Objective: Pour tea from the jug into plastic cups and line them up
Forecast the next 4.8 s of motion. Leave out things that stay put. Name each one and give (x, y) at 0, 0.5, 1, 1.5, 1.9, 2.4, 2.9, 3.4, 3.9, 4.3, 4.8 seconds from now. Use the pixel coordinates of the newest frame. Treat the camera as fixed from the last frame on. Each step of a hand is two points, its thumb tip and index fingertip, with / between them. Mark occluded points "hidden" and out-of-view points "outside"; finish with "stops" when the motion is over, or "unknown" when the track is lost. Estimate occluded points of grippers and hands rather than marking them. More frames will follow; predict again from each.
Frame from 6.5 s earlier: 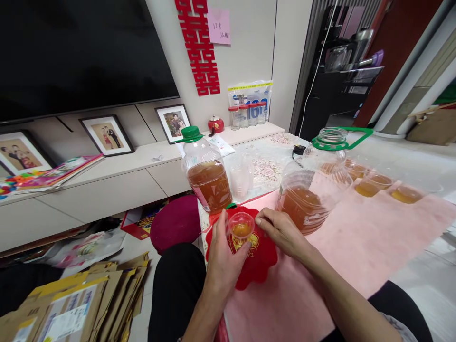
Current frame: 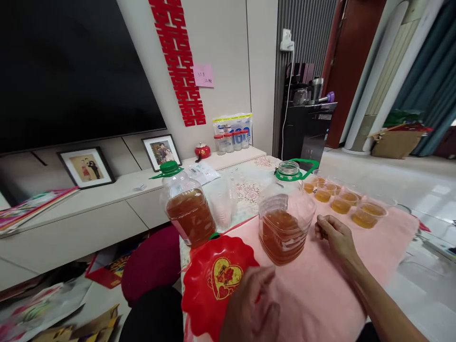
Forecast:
clear plastic cup: hidden hidden hidden hidden hidden hidden (242, 193) (240, 185) (238, 175) (229, 234) (222, 267)
stack of clear plastic cups: (222, 204) (222, 204) (222, 204) (224, 207) (238, 199) (243, 199) (243, 203) (242, 201) (237, 199) stops
stack of clear plastic lids: hidden hidden (234, 200) (234, 200) (229, 227) (240, 225) stops
left hand: (269, 291)/(273, 263) (241, 182)/(242, 176) unknown
right hand: (317, 215)/(316, 224) (306, 214)/(305, 223) (301, 214)/(304, 229) (299, 215)/(303, 229) (299, 217)/(300, 224) (298, 218)/(299, 220) (298, 218)/(299, 218) (298, 218)/(299, 218) (298, 219)/(300, 221) (298, 219)/(300, 221) (299, 217)/(300, 218)

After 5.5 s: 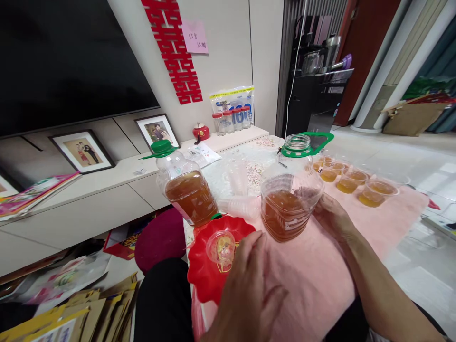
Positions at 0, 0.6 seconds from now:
left hand: (273, 279)/(263, 235) (301, 253)/(262, 223)
right hand: (317, 194)/(300, 192) (306, 216)/(292, 187)

